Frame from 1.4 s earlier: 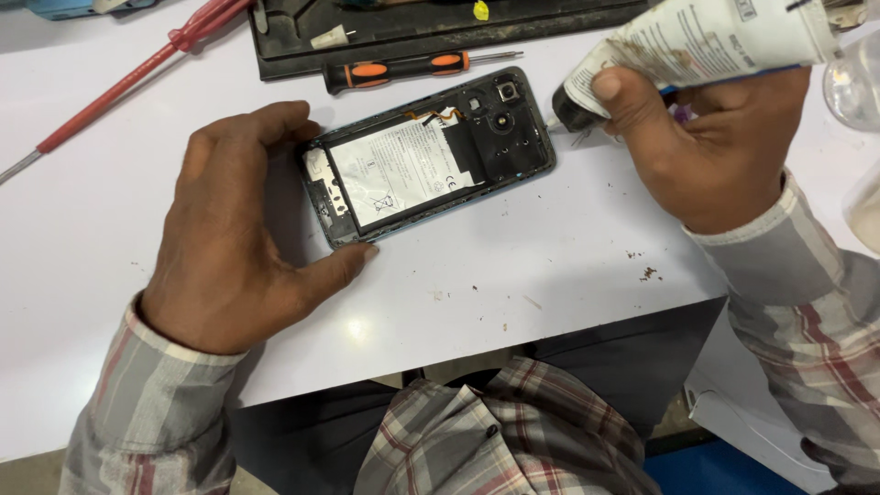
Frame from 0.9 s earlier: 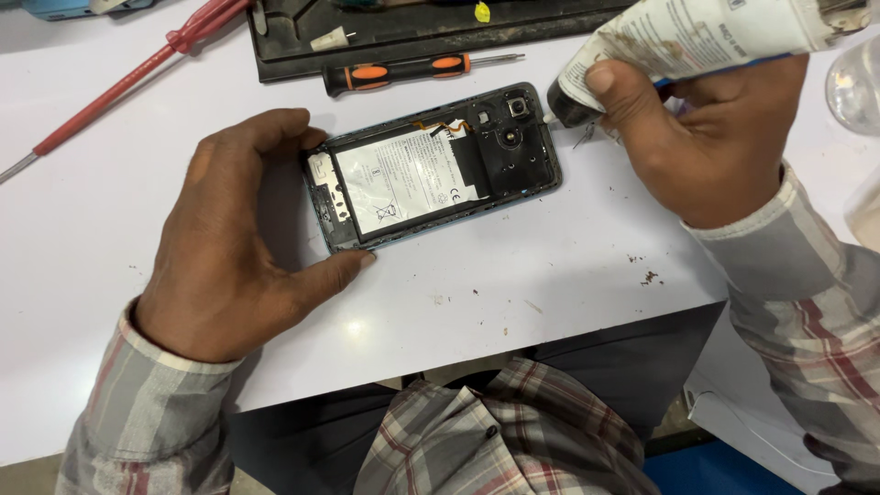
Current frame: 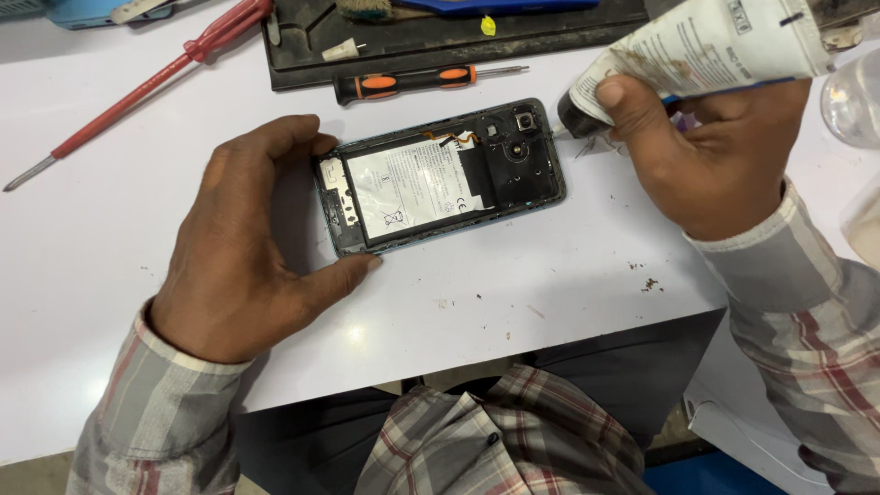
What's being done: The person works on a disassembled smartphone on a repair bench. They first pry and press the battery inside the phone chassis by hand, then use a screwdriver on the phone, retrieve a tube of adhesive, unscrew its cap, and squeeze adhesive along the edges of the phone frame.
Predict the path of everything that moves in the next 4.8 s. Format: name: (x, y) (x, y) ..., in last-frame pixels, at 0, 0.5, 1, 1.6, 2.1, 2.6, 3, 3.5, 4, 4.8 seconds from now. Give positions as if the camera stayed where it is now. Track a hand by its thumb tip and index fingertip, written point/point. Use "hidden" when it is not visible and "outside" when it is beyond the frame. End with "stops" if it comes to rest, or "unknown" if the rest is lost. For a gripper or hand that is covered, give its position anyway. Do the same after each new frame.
white adhesive tube with black neck: (694, 55) (668, 23) (658, 17) (623, 18) (606, 16) (606, 16) (554, 23) (477, 30) (480, 22) (467, 19)
left hand: (362, 268)/(304, 124) (362, 268)/(308, 127) (363, 270)/(304, 123) (363, 267)/(305, 122) (368, 267)/(311, 124) (373, 265)/(314, 122) (375, 263)/(317, 120) (383, 262)/(322, 117) (411, 247)/(347, 95) (435, 241)/(353, 78)
right hand: (605, 78)/(611, 77) (594, 50)/(594, 56) (591, 45)/(593, 44) (550, 35)/(552, 42) (539, 36)/(540, 46) (544, 39)/(540, 46) (495, 51)/(500, 53) (439, 67)/(436, 54) (443, 62)/(435, 51) (420, 60)/(418, 55)

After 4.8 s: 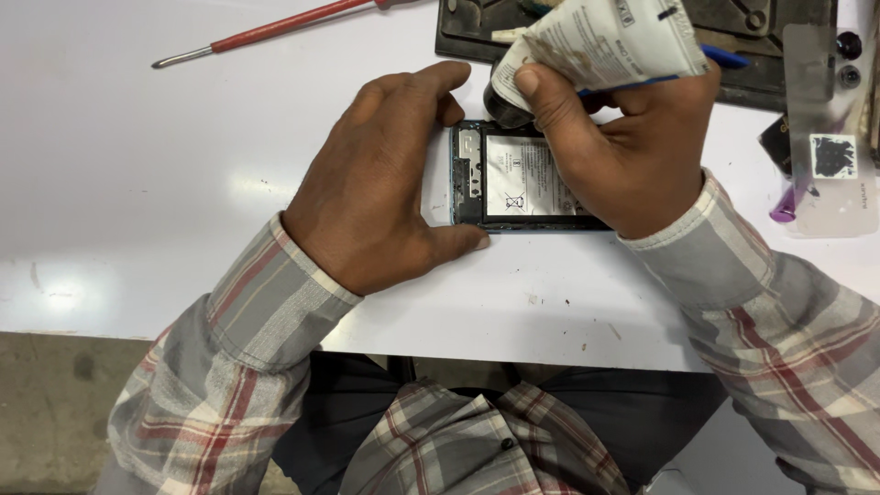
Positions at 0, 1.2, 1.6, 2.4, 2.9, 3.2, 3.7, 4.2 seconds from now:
white adhesive tube with black neck: (594, 48) (583, 52) (576, 54) (580, 53) (568, 67) (573, 76) (576, 94) (578, 100)
right hand: (534, 72)/(533, 67) (523, 78)/(521, 69) (511, 76)/(513, 67) (524, 81)/(518, 68) (509, 93)/(508, 78) (506, 103)/(508, 86) (505, 130)/(509, 97) (504, 140)/(511, 104)

